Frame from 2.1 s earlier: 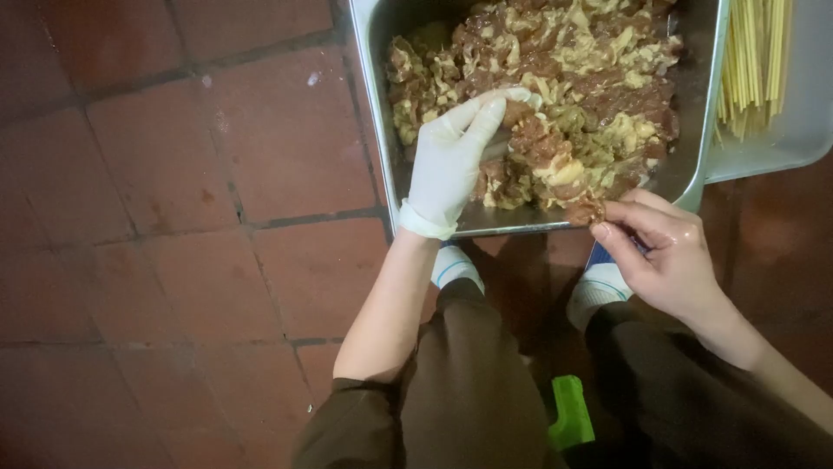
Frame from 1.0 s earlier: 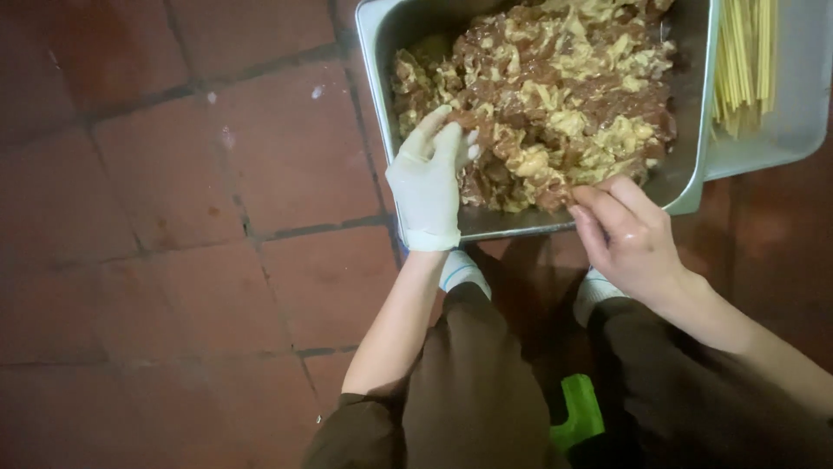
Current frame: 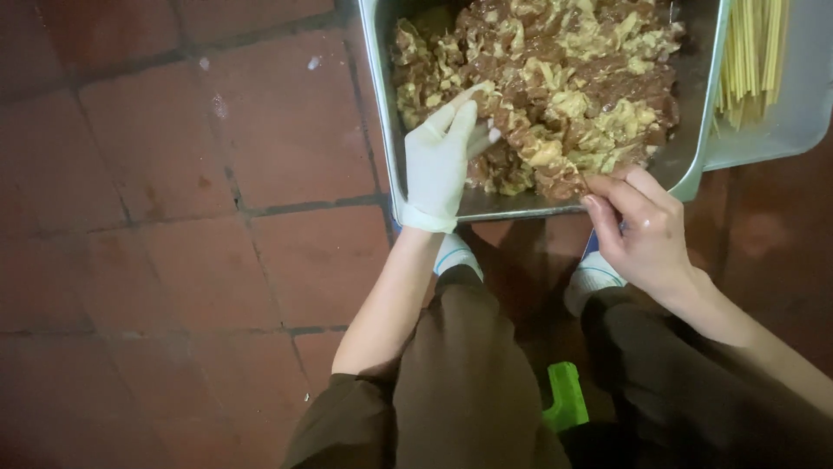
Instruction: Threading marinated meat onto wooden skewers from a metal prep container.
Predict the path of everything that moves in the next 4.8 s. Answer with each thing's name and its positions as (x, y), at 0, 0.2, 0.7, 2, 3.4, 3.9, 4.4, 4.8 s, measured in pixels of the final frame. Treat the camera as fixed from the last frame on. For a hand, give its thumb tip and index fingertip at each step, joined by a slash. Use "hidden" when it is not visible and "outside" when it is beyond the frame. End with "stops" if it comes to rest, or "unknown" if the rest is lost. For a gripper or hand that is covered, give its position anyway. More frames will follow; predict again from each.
wooden skewer loaded with meat: (535, 147) (534, 149) (533, 155) (513, 156) (526, 138) (523, 125) (513, 140) (522, 124)
left hand: (468, 106)/(478, 88) (469, 109)/(483, 89) (472, 116)/(484, 94) (502, 110)/(511, 96) (528, 118)/(532, 85) (548, 140)/(549, 113) (471, 86)/(504, 68) (547, 140)/(555, 107)
right hand: (589, 196)/(590, 182) (589, 197)/(591, 182) (590, 205)/(588, 187) (557, 220)/(548, 211) (549, 201)/(545, 195) (543, 191)/(544, 192) (545, 202)/(541, 195) (548, 197)/(544, 187)

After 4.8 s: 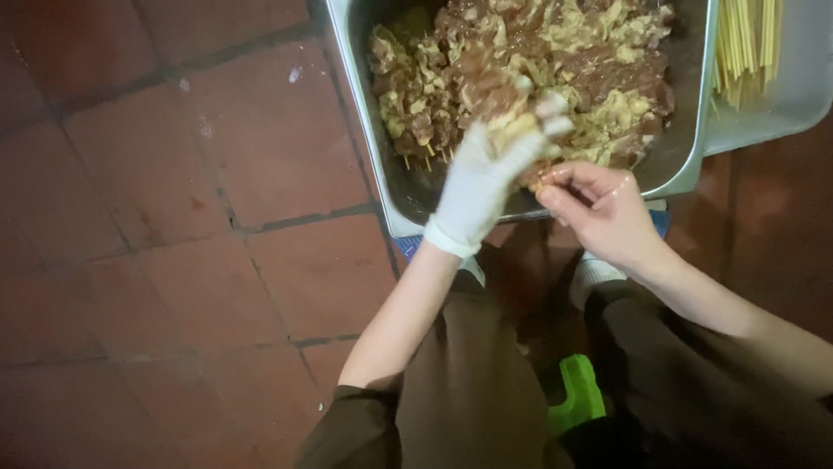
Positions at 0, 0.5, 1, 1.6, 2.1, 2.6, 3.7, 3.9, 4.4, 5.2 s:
wooden skewer loaded with meat: (510, 124) (520, 127) (499, 139) (482, 130) hidden hidden hidden hidden hidden hidden
brownish wooden skewer: hidden hidden hidden hidden hidden hidden hidden hidden (757, 76) (591, 132)
reddish-brown meat piece: hidden hidden hidden hidden hidden hidden hidden (565, 113) (560, 108) (552, 99)
left hand: (537, 140)/(543, 105) (489, 124)/(518, 103) (466, 116)/(494, 91) (497, 146)/(480, 129) (480, 113)/(413, 67) (466, 93)/(477, 68) (549, 132)/(551, 127) (548, 118)/(560, 106) (563, 112)/(578, 90) (549, 118)/(544, 88)
right hand: (543, 197)/(538, 186) (552, 190)/(538, 196) (534, 199)/(528, 195) (518, 200)/(510, 195) (467, 181)/(462, 168) (710, 61)/(710, 61) (707, 99)/(710, 96) (761, 84)/(757, 80) (760, 92)/(758, 86) (628, 161)/(621, 145)

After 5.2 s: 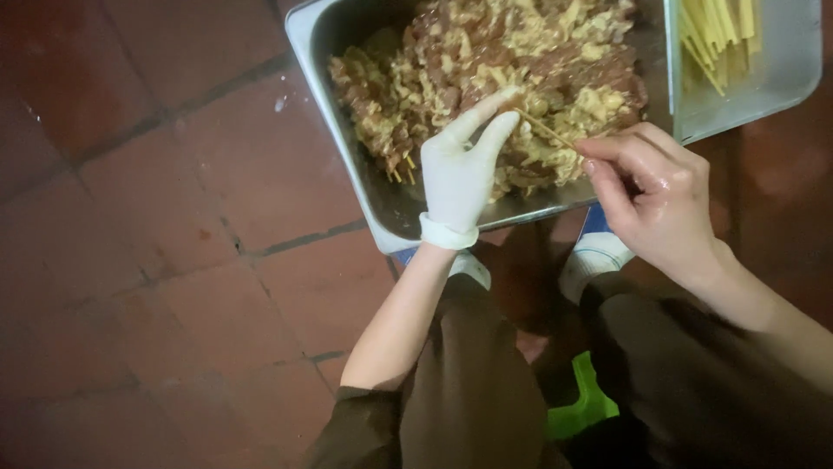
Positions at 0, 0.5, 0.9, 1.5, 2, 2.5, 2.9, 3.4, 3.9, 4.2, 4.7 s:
yellow wooden skewer: hidden hidden hidden hidden (685, 59) (684, 44) (704, 61) (652, 87) (593, 117) (554, 136) (540, 145)
reddish-brown meat piece: (513, 104) (486, 109) (479, 110) (479, 116) (478, 123) (475, 127) (507, 127) (486, 134) (491, 125) (497, 120) (491, 122)
left hand: (511, 123)/(504, 94) (488, 115)/(483, 88) (482, 113)/(479, 89) (479, 118)/(477, 97) (476, 124)/(474, 104) (475, 124)/(473, 103) (507, 130)/(509, 107) (487, 134)/(490, 115) (493, 136)/(491, 107) (498, 127)/(495, 102) (502, 123)/(500, 101)
right hand: (593, 158)/(584, 144) (626, 146)/(607, 120) (698, 53)/(689, 48) (698, 44)/(705, 34) (682, 66)/(682, 60) (675, 88)/(678, 74) (701, 69)/(724, 39) (739, 57)/(756, 47) (710, 6)/(715, 5) (594, 165)/(587, 147) (577, 171)/(565, 151)

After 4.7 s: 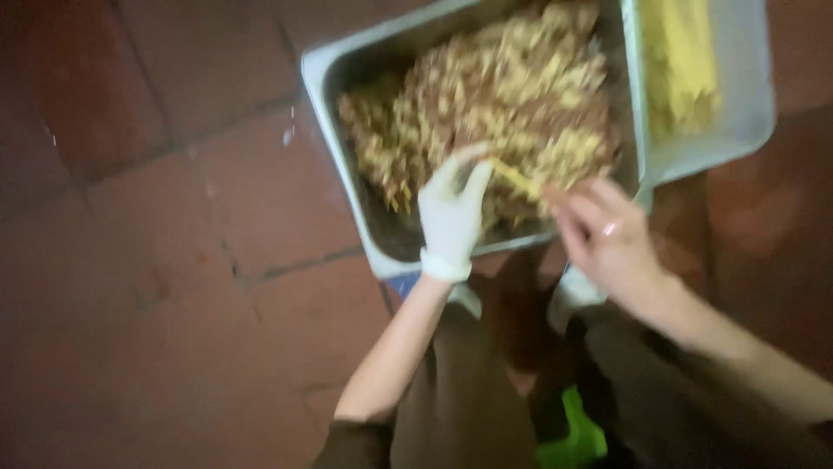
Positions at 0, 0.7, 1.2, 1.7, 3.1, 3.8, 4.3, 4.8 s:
reddish-brown meat piece: (479, 162) (484, 154) (487, 150) (456, 160) (482, 163) (514, 174) (503, 166) (503, 168)
left hand: (489, 162)/(487, 143) (486, 160)/(482, 136) (475, 160)/(482, 143) (466, 159)/(462, 139) (490, 165)/(512, 144) (499, 178)/(524, 155) (490, 161)/(486, 131) (487, 157)/(474, 124)
right hand: (557, 207)/(545, 189) (529, 202)/(520, 201) (552, 201)/(545, 190) (549, 209)/(540, 196) (567, 202)/(561, 185) (559, 207)/(552, 190) (562, 204)/(555, 186) (556, 208)/(549, 188)

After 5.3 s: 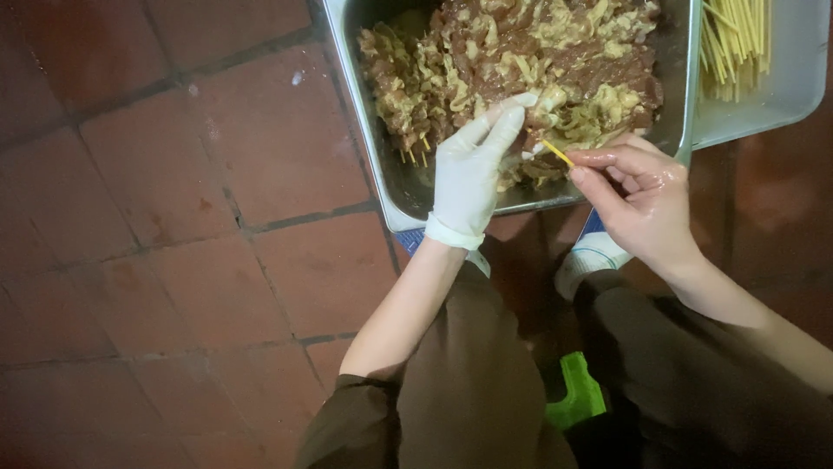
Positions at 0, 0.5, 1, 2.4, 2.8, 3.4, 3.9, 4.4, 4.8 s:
yellow wooden skewer: (560, 155) (544, 121) (584, 89) (563, 127) (558, 128) (558, 121) (542, 131) (534, 134) (525, 135)
reddish-brown meat piece: (531, 135) (575, 147) (594, 127) (594, 151) (586, 152) (583, 147) (576, 160) (561, 159) (555, 158)
pale fatty meat piece: hidden hidden hidden (515, 80) (513, 82) (511, 84) (486, 93) (490, 93) (474, 94)
left hand: (514, 115)/(528, 99) (559, 149)/(563, 144) (464, 50)/(469, 48) (513, 92)/(525, 56) (508, 98)/(505, 60) (523, 109)/(505, 69) (489, 97)/(496, 69) (488, 106)/(490, 74) (472, 106)/(472, 78)
right hand: (577, 174)/(573, 154) (575, 169)/(571, 162) (602, 143)/(598, 138) (607, 170)/(609, 159) (596, 170)/(603, 164) (599, 165)/(595, 161) (593, 176)/(593, 173) (574, 177)/(580, 170) (568, 176)/(571, 174)

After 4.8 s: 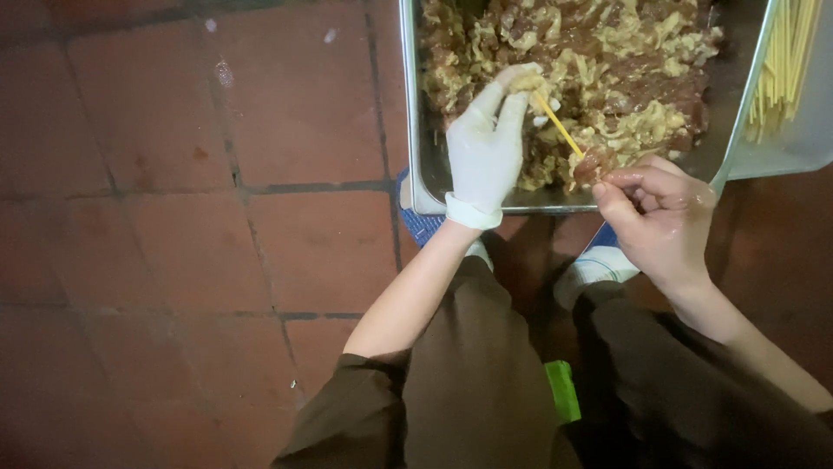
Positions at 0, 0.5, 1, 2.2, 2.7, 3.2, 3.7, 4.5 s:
yellow wooden skewer: (566, 137) (567, 141) (572, 121) (566, 148) (568, 149) (553, 164) (568, 151) (568, 157)
reddish-brown meat piece: (592, 165) (584, 170) (591, 153) (594, 177) (597, 177) (582, 185) (596, 178) (590, 180)
pale fatty meat piece: (527, 85) (548, 88) (530, 85) (539, 96) (546, 100) (538, 106) (540, 103) (550, 113)
left hand: (522, 97)/(529, 68) (529, 105)/(545, 67) (528, 101)/(513, 70) (512, 86)/(535, 79) (520, 88)/(549, 77) (523, 98)/(549, 83) (521, 114)/(544, 70) (528, 131)/(552, 80)
right hand: (603, 185)/(606, 183) (596, 189)/(594, 190) (600, 174)/(599, 176) (603, 198)/(608, 192) (604, 199)/(610, 193) (590, 205)/(594, 197) (601, 199)/(606, 190) (596, 201)/(598, 198)

